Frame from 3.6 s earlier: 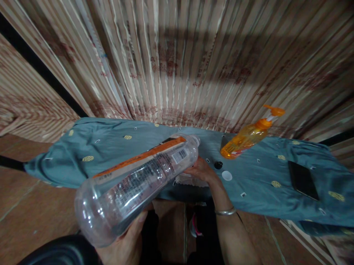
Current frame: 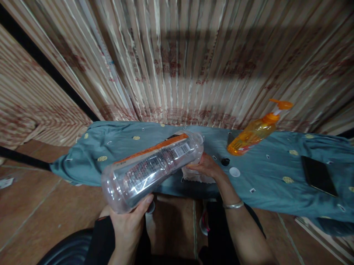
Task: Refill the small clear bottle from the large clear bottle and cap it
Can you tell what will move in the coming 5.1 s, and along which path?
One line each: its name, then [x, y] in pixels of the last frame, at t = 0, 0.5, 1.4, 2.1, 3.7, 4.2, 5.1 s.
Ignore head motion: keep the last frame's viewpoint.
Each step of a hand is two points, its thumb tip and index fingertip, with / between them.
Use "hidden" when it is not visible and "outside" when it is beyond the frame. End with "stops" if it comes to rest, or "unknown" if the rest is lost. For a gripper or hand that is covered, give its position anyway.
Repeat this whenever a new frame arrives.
left hand: [150, 191]/[128, 174] [151, 193]/[135, 183] [153, 194]/[135, 184] [153, 193]/[132, 183] [156, 192]/[122, 177] stops

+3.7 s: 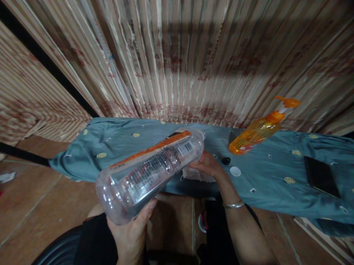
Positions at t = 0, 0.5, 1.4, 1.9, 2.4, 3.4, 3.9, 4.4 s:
left hand: [154, 191]/[119, 175] [154, 192]/[117, 175] [155, 194]/[117, 174] [155, 193]/[119, 174] [155, 195]/[121, 176] [155, 194]/[121, 174] [152, 193]/[115, 171] [151, 188]/[116, 167]

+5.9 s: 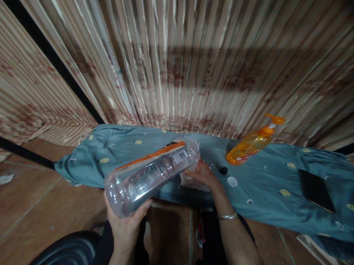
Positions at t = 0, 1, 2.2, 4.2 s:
large clear bottle with orange label: [152, 176] [150, 179] hidden [146, 183]

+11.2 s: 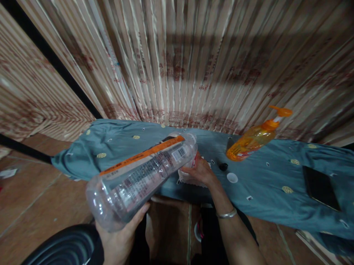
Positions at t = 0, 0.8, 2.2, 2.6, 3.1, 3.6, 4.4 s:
left hand: [145, 200]/[111, 183] [147, 200]/[110, 181] [149, 199]/[110, 175] [148, 198]/[114, 176] [146, 196]/[111, 174] stops

